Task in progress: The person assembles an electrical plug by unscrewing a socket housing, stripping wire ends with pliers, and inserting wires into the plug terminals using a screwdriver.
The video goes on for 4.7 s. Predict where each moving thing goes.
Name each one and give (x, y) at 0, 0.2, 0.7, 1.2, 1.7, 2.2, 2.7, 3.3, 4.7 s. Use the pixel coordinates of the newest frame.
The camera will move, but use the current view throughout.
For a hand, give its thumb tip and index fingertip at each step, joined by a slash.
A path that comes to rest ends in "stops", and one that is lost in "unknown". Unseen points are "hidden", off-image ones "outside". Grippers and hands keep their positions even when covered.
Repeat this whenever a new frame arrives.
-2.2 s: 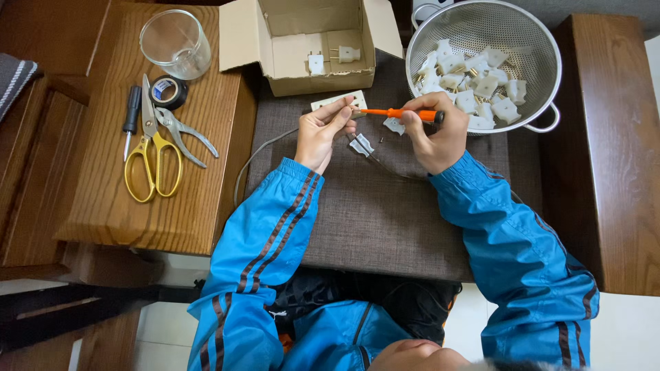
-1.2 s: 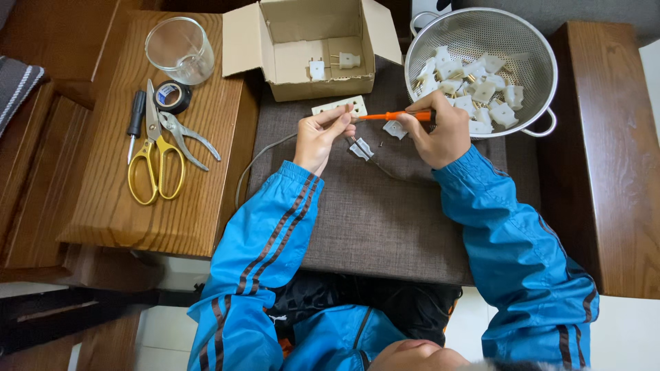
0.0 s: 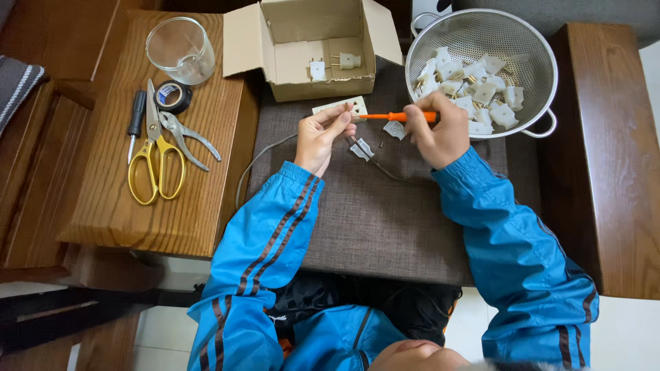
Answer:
orange screwdriver: (398, 116) (397, 116) (398, 118) (398, 117) (395, 119) (393, 113) (387, 110) (386, 108) (400, 117)
brass plug pin: (355, 117) (352, 115) (355, 117) (353, 116) (348, 113) (339, 102) (323, 107) (342, 120) (349, 118)
left hand: (350, 113)/(350, 103) (347, 112)/(347, 103) (349, 111)/(349, 102) (349, 112)/(348, 103) (345, 110)/(345, 100) (338, 107)/(338, 97) (330, 103)/(333, 101) (357, 118)/(359, 116) (348, 116)/(351, 113)
right hand: (407, 106)/(410, 112) (397, 113)/(406, 111) (403, 108)/(408, 117) (400, 111)/(409, 106) (392, 119)/(395, 109) (398, 115)/(394, 106) (397, 125)/(394, 108) (387, 130)/(386, 117) (369, 159)/(370, 142)

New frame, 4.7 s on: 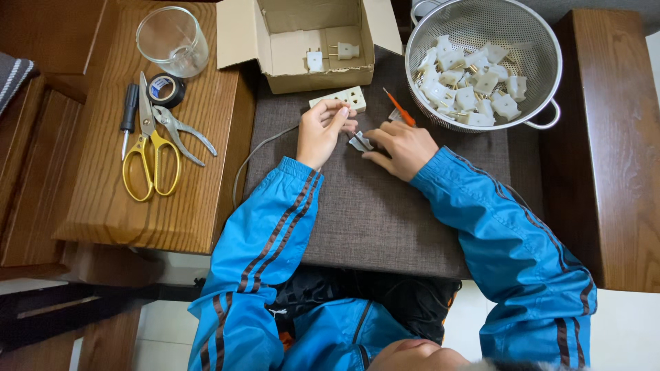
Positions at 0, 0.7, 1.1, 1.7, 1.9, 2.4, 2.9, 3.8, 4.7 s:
orange screwdriver: (400, 109) (400, 109) (397, 98) (394, 108) (393, 113) hidden hidden (429, 120) (429, 120)
white plug housing half: (359, 142) (362, 142) (362, 142) (362, 142) (362, 142) (362, 142) (362, 142) (362, 142) (367, 129)
brass plug pin: (346, 110) (332, 106) (332, 110) (337, 106) (342, 106) hidden hidden (344, 104) (366, 118)
left hand: (346, 109)/(349, 106) (340, 103)/(344, 100) (340, 107)/(345, 103) (340, 105)/(346, 104) (344, 112)/(345, 112) (345, 131)/(343, 130) (352, 128)/(351, 127) (348, 105)/(348, 100) (366, 117)/(364, 109)
right hand: (368, 153)/(369, 136) (373, 142)/(373, 141) (401, 130)/(393, 115) (396, 119)/(399, 120) (399, 122)/(402, 123) (390, 124)/(386, 111) (391, 130)/(389, 113) (370, 144)/(369, 136) (375, 135)/(369, 121)

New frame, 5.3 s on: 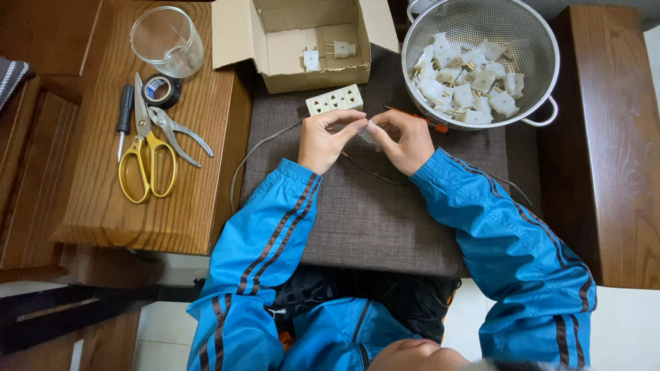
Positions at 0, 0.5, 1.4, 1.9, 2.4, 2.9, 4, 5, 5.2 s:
white plug housing half: (368, 132) (371, 132) (371, 123) (372, 124) (375, 128) (385, 127) (368, 148) stops
brass plug pin: (366, 121) (368, 123) (366, 120) (367, 121) (368, 122) hidden (360, 140) (359, 141) hidden
left hand: (366, 121)/(363, 113) (368, 122)/(366, 112) (363, 119)/(363, 117) (362, 121)/(365, 118) (363, 120)/(366, 118) (376, 139)/(375, 115) (330, 131)/(332, 129) (356, 134)/(360, 127) (355, 143)/(359, 141)
right hand: (369, 129)/(367, 124) (371, 127)/(368, 123) (371, 125)/(368, 114) (372, 126)/(369, 116) (371, 126)/(369, 120) (386, 118)/(381, 115) (367, 144)/(365, 137) (366, 138)/(364, 132) (363, 146)/(362, 142)

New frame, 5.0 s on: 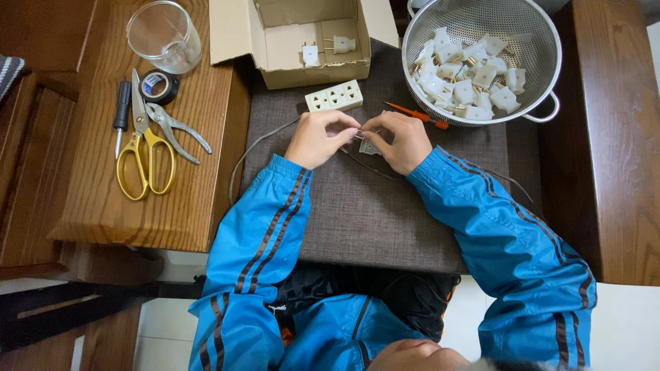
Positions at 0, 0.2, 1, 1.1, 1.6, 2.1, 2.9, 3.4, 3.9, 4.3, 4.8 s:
white plug housing half: (386, 114) (386, 114) (386, 114) (386, 114) (386, 114) (386, 114) (383, 120) (378, 122) (372, 137) (371, 137) (366, 138)
left hand: (356, 131)/(359, 123) (354, 139)/(359, 138) (352, 144)/(358, 148) (352, 146)/(358, 148) (351, 151)/(352, 153) (356, 154)/(355, 145) (356, 147)/(352, 147) (357, 147)/(353, 147) (355, 145)/(352, 146) stops
right hand: (366, 134)/(364, 128) (363, 142)/(362, 139) (367, 155)/(367, 151) (370, 158)/(369, 150) (369, 153)/(372, 157) (372, 149)/(372, 149) (387, 128)/(389, 116) (378, 131)/(376, 115) (372, 146)/(365, 130) stops

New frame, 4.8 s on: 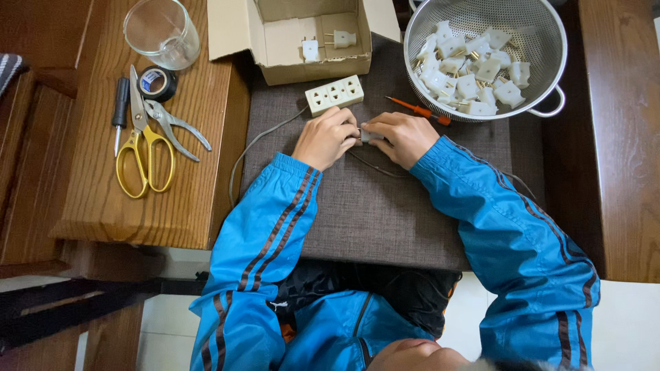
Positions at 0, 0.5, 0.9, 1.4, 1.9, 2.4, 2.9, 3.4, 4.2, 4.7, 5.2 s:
white plug housing half: (366, 136) (365, 135) (367, 127) (368, 126) (368, 113) (367, 107) (366, 114) (368, 118) (368, 121) (369, 119) (367, 116)
white plug housing half: (367, 134) (365, 133) (367, 125) (369, 124) (370, 111) (369, 107) (367, 114) (369, 118) (369, 120) (369, 118) (368, 115)
left hand: (354, 141)/(353, 139) (354, 137)/(352, 136) (359, 130)/(361, 117) (367, 127)/(368, 116) (373, 127)/(365, 98) (365, 117)/(367, 88) (364, 121)/(372, 96) (368, 126)/(376, 104) (368, 124)/(373, 112) (369, 123)/(372, 114) (369, 121)/(372, 105)
right hand: (371, 142)/(367, 130) (370, 140)/(369, 130) (369, 132)/(364, 120) (371, 131)/(364, 117) (373, 121)/(372, 107) (377, 116)/(376, 97) (378, 118)/(384, 104) (380, 114)/(380, 109) (374, 125)/(374, 109) (374, 121)/(376, 112) (371, 119)/(374, 110)

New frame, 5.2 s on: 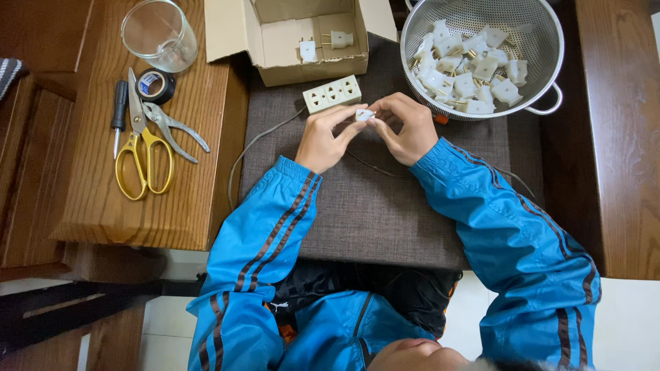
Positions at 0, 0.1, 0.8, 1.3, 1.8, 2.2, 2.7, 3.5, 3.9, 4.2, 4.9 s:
white plug housing half: (364, 115) (364, 116) (328, 94) (329, 94) (328, 95) (336, 102) (341, 102) (346, 109) (357, 115) stops
white plug housing half: (365, 114) (365, 115) (328, 94) (329, 94) (328, 95) (336, 102) (341, 102) (346, 109) (357, 115) stops
left hand: (366, 120)/(370, 105) (366, 121)/(369, 105) (327, 93)/(323, 79) (329, 93)/(321, 82) (326, 93)/(316, 77) (335, 97)/(327, 85) (340, 101)/(331, 88) (350, 108)/(340, 91) (362, 118)/(354, 100) (362, 118)/(355, 100) (366, 122)/(359, 102)
right hand: (369, 119)/(371, 110) (369, 119)/(370, 111) (382, 130)/(379, 122) (374, 132)/(375, 122) (350, 137)/(344, 126) (365, 129)/(357, 127) (371, 127)/(374, 123) (371, 119)/(372, 115) (369, 119)/(364, 117) (368, 120)/(363, 121) (369, 119)/(368, 116)

